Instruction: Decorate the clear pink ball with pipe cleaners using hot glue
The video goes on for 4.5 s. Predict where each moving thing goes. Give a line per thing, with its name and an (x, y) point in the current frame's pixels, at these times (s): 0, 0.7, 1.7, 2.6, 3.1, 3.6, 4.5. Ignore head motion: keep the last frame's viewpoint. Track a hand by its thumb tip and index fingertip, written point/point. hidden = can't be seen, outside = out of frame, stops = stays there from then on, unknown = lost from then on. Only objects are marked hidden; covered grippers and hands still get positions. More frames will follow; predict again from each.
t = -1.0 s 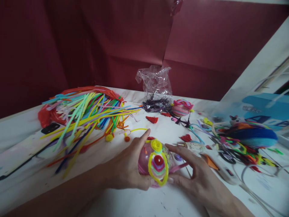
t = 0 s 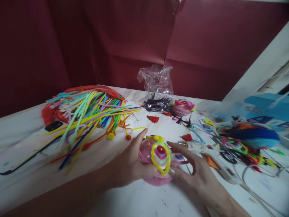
left hand: (161, 172)/(145, 129) (162, 173)/(144, 129) (160, 167)/(144, 131) (158, 170)/(147, 132) (157, 170)/(145, 131) (158, 169)/(144, 132) (154, 160)/(139, 130)
right hand: (167, 165)/(166, 144) (163, 167)/(160, 145) (162, 171)/(162, 145) (167, 163)/(162, 146) (166, 167)/(160, 146) (167, 165)/(156, 146) (163, 162)/(158, 146)

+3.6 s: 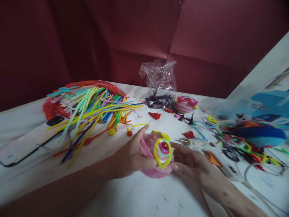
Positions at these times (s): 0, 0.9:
left hand: (160, 165)/(146, 128) (155, 155)/(141, 126)

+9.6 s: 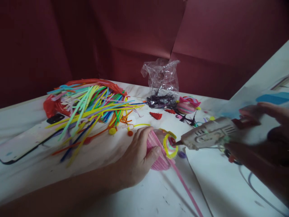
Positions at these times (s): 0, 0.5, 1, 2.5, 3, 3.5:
pink pipe cleaner: (184, 187) (184, 186) (177, 180) (173, 168) stops
left hand: (157, 146)/(154, 130) (157, 146)/(155, 130) (158, 148)/(156, 132) (159, 151)/(157, 135) (163, 155)/(162, 136) (166, 157)/(161, 135)

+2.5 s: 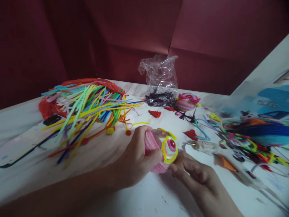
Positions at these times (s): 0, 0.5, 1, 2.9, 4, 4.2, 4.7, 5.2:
pink pipe cleaner: (171, 168) (171, 169) (170, 168) (173, 162) hidden hidden (170, 162) (169, 168)
left hand: (157, 151)/(155, 135) (161, 155)/(160, 135) (164, 157)/(159, 134) unknown
right hand: (169, 162)/(176, 182) (171, 161)/(178, 179) (169, 161)/(180, 179) (173, 157)/(165, 141) (171, 156)/(174, 139) (168, 163)/(171, 141) (177, 166)/(178, 175) (171, 166)/(181, 168)

